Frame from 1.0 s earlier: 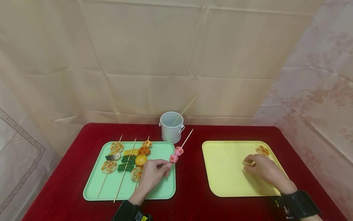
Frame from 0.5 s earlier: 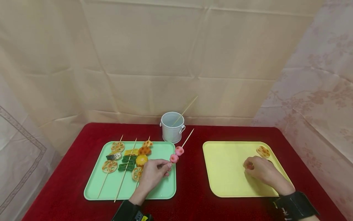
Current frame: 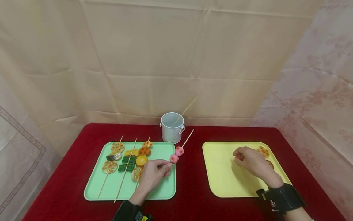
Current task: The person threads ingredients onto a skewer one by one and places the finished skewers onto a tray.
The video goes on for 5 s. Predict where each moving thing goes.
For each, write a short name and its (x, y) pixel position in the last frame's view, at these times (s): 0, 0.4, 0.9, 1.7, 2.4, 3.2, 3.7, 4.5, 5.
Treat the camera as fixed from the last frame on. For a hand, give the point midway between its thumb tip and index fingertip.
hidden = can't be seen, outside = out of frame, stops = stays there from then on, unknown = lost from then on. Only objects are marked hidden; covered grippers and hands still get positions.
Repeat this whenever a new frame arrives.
pink meatball: (239, 157) (223, 149) (209, 138) (203, 136) (205, 133) (206, 131) (203, 132) (197, 136) (195, 138)
right hand: (235, 158) (220, 149) (207, 138) (202, 133) (205, 130) (207, 129) (205, 131) (198, 134) (195, 136)

